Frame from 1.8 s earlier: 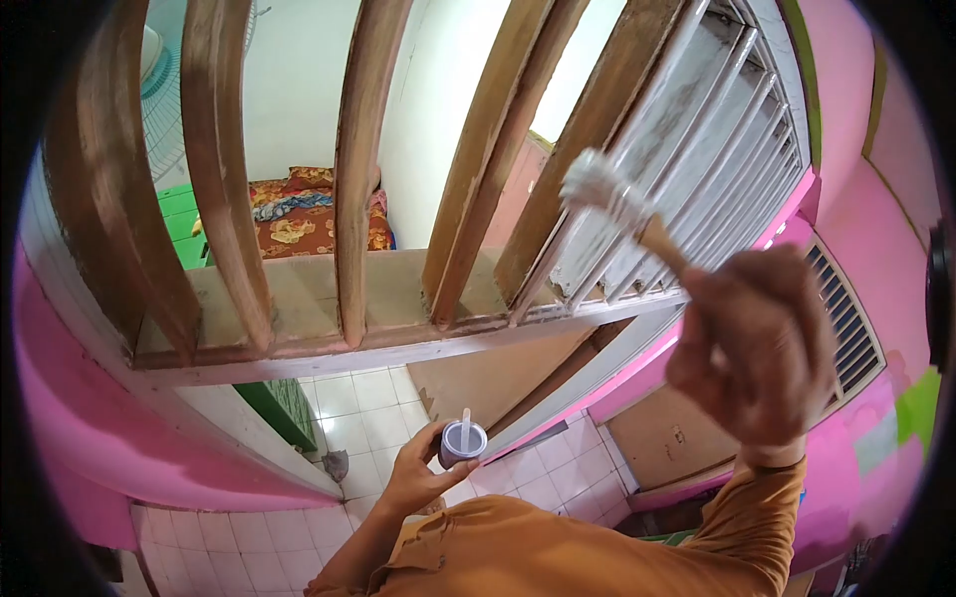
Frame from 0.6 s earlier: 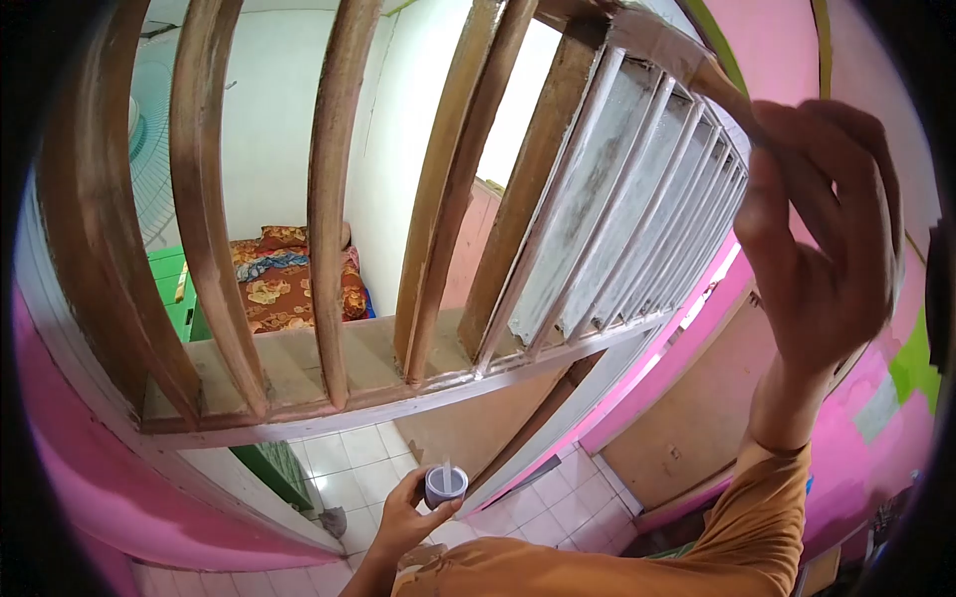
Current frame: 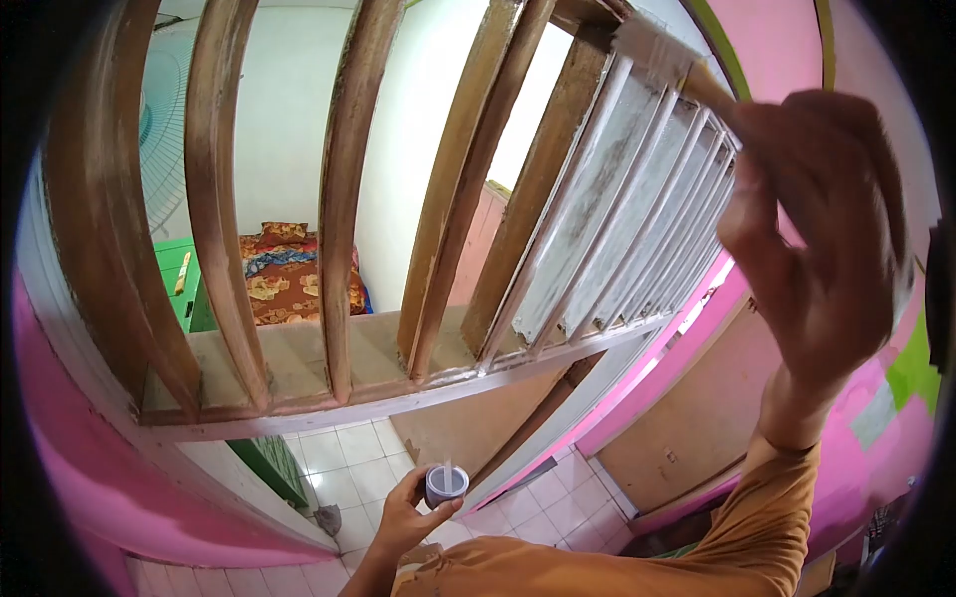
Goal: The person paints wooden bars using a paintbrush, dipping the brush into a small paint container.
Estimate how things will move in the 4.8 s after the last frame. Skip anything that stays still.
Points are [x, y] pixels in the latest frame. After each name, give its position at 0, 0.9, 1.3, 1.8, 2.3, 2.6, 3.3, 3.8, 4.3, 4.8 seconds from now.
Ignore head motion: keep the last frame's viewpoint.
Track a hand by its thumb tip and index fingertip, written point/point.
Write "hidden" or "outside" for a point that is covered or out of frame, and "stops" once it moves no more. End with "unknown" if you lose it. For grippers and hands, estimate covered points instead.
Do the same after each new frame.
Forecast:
wooden-handled paintbrush: [711, 93] [574, 324] [527, 396] [599, 372] [602, 351] [572, 345] [564, 336] [579, 347] [575, 331] [576, 361]
right hand: [761, 158]/[749, 109] [610, 373]/[594, 345] [562, 447]/[560, 425] [610, 405]/[624, 381] [599, 371]/[615, 342] [579, 375]/[586, 346] [571, 355]/[571, 332] [589, 363]/[586, 350] [587, 342]/[579, 331] [592, 374]/[584, 359]

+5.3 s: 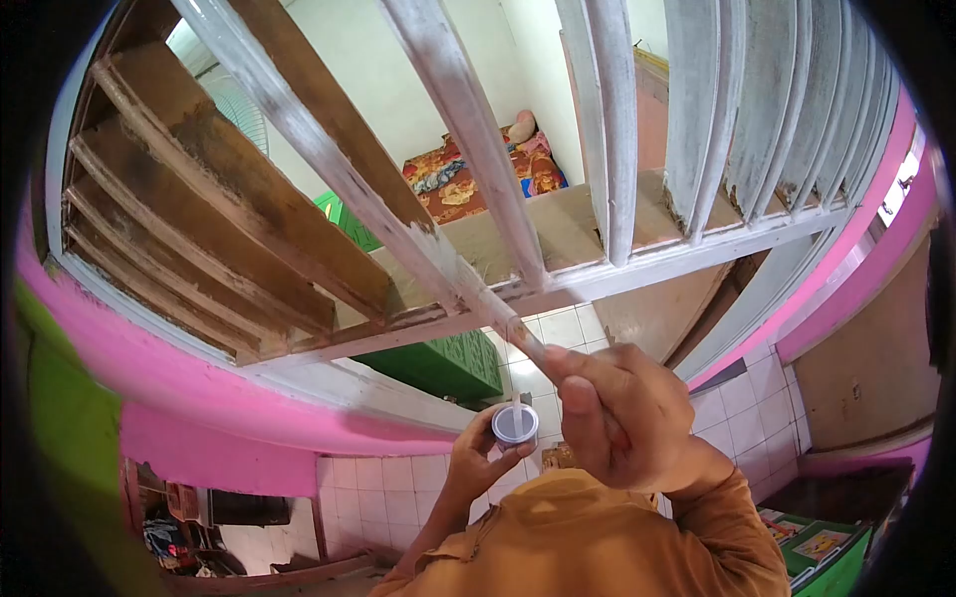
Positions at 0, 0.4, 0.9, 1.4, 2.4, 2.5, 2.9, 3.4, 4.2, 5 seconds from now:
wooden-handled paintbrush: [523, 337] [498, 359] [559, 349] [561, 369] [664, 387] [661, 393] [672, 394] [668, 385] [603, 392] [628, 367]
small paint can: [515, 427] [516, 428] [513, 425] [516, 417] [520, 415] [527, 413] [554, 405] [551, 389] [570, 392] [561, 379]
left hand: [528, 448]/[508, 404] [527, 449]/[510, 406] [525, 445]/[513, 404] [526, 440]/[517, 397] [531, 437]/[519, 394] [537, 438]/[524, 393] [567, 430]/[552, 380] [563, 415]/[541, 365] [581, 420]/[567, 364] [572, 407]/[556, 351]
right hand: [545, 393]/[548, 356] [538, 414]/[534, 377] [591, 390]/[587, 360] [603, 403]/[589, 382] [702, 421]/[697, 400] [698, 422]/[694, 403] [695, 421]/[696, 400] [690, 412]/[702, 390] [602, 395]/[609, 389] [665, 339]/[654, 352]

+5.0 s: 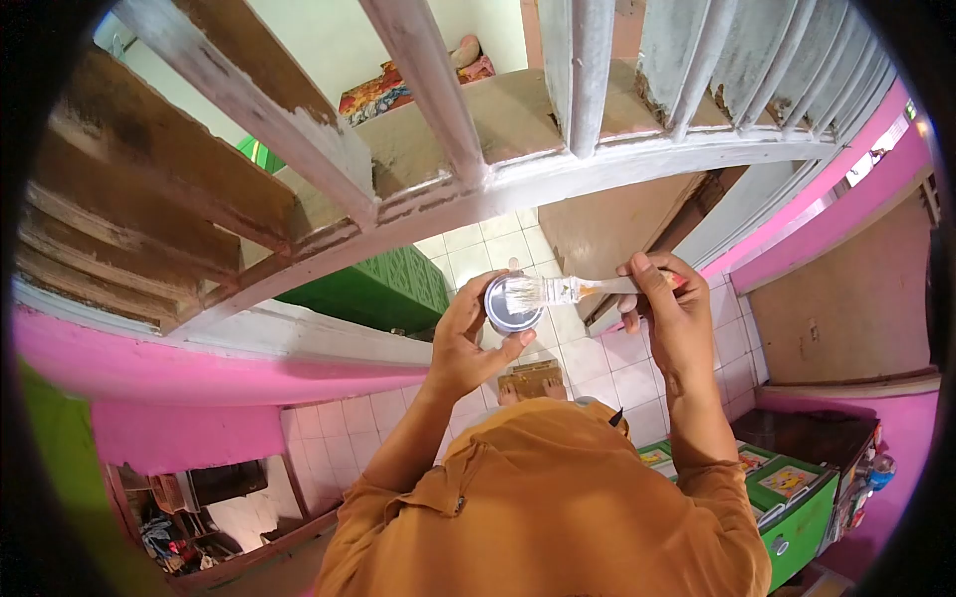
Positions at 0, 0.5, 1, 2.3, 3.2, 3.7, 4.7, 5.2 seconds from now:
wooden-handled paintbrush: [593, 288] [619, 286] [673, 236] [673, 2] outside hidden hidden hidden
small paint can: [512, 304] [521, 289] [536, 278] [502, 321] [495, 329] [488, 333] [491, 332] [495, 337]
left hand: [528, 337]/[505, 271] [539, 326]/[514, 256] [553, 316]/[519, 240] [520, 343]/[494, 291] [510, 354]/[488, 303] stops
right hand: [637, 256]/[623, 272] [672, 254]/[649, 275] [748, 229]/[709, 233] [695, 103]/[718, 38] [712, 27]/outside unknown

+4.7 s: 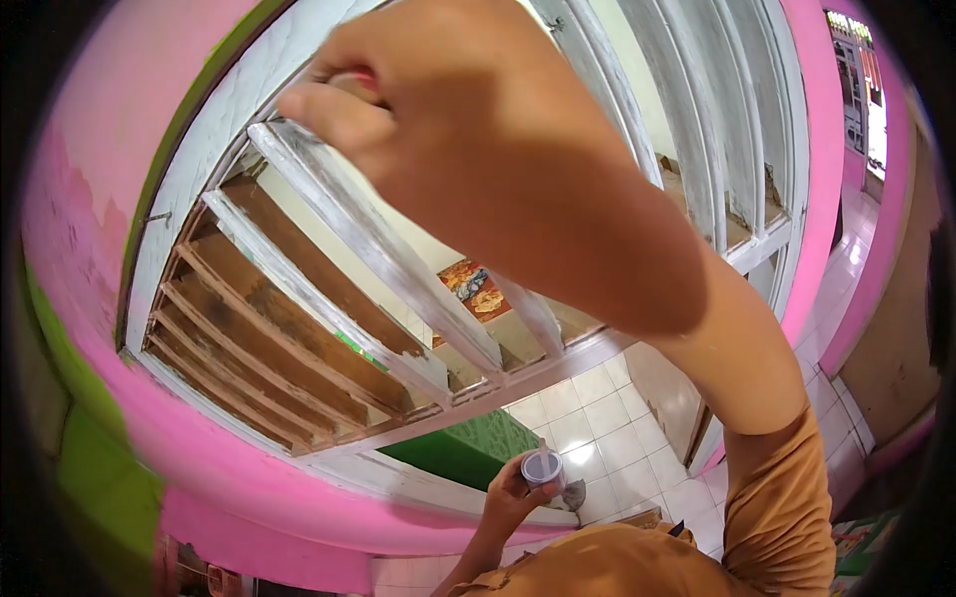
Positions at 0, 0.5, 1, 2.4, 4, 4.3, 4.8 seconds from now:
wooden-handled paintbrush: [341, 81] [480, 271] [399, 154] [344, 157] [300, 131] [303, 168] [286, 194]
small paint can: [542, 472] [544, 475] [542, 476] [536, 478] hidden [518, 477] [517, 478]
right hand: [327, 115]/[382, 144] [458, 284]/[470, 273] [376, 168]/[444, 210] [351, 157]/[378, 141] [370, 178]/[322, 149] [369, 210]/[317, 171] [346, 235]/[278, 197]

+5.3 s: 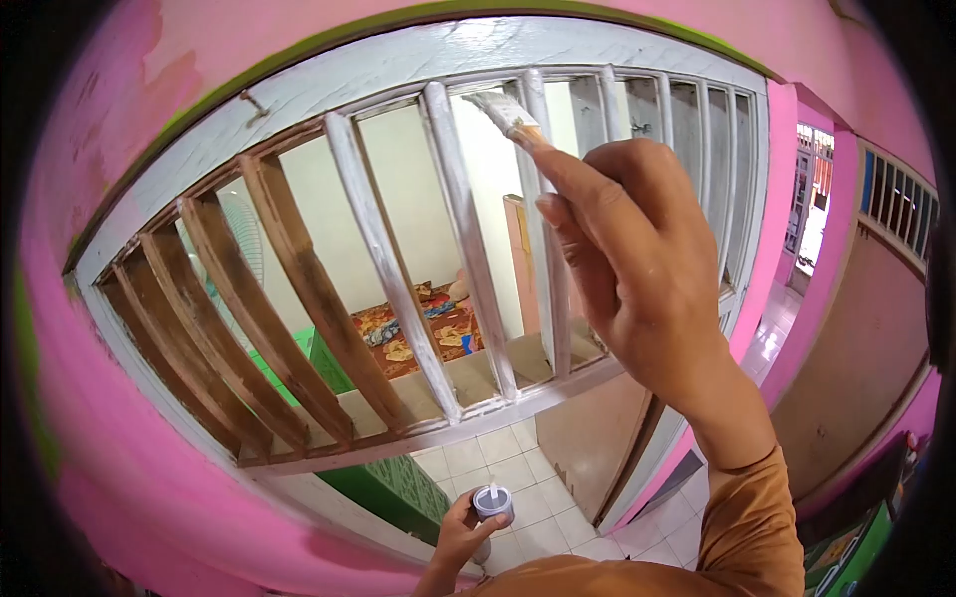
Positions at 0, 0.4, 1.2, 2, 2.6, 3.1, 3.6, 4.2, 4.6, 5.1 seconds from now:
wooden-handled paintbrush: [532, 139] [629, 152] [611, 112] [635, 143] [682, 129] [673, 140] [668, 183] [718, 153] [675, 142] [714, 154]
small paint can: [491, 505] [493, 505] [501, 504] [500, 505] [505, 506] [511, 505] [515, 507] [517, 505] stops
right hand: [579, 211]/[557, 155] [660, 201]/[651, 163] [628, 165]/[632, 136] [655, 183]/[653, 153] [702, 153]/[691, 133] [710, 141]/[683, 132] [698, 178]/[677, 172] [733, 180]/[727, 163] [691, 158]/[689, 143] [738, 172]/[734, 159]

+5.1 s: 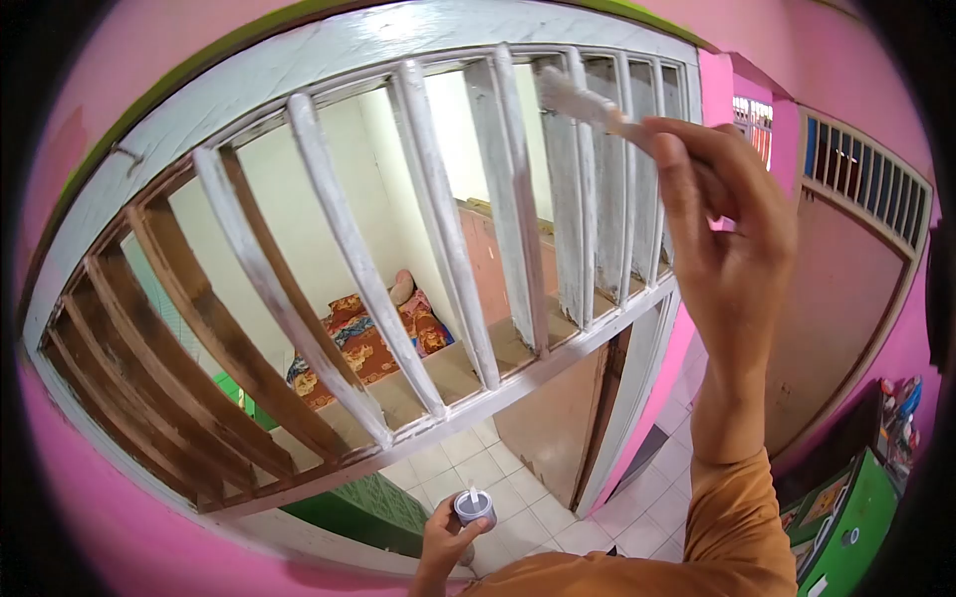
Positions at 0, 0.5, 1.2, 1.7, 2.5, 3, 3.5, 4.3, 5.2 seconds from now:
wooden-handled paintbrush: [629, 128] [598, 88] [558, 99] [573, 91] [634, 90] [652, 96] [631, 86] [730, 130] [721, 111]
small paint can: [475, 509] [477, 507] [491, 504] [488, 500] [502, 494] stops
left hand: [486, 521]/[470, 495] [486, 518]/[474, 494] [505, 512]/[486, 491] [504, 508]/[486, 488] [513, 502]/[497, 480] stops
right hand: [660, 147]/[655, 131] [606, 128]/[608, 105] [576, 150]/[572, 117] [579, 139]/[583, 103] [638, 126]/[642, 103] [656, 134]/[659, 110] [628, 120]/[632, 93] [735, 159]/[733, 141] [722, 130]/[721, 121]

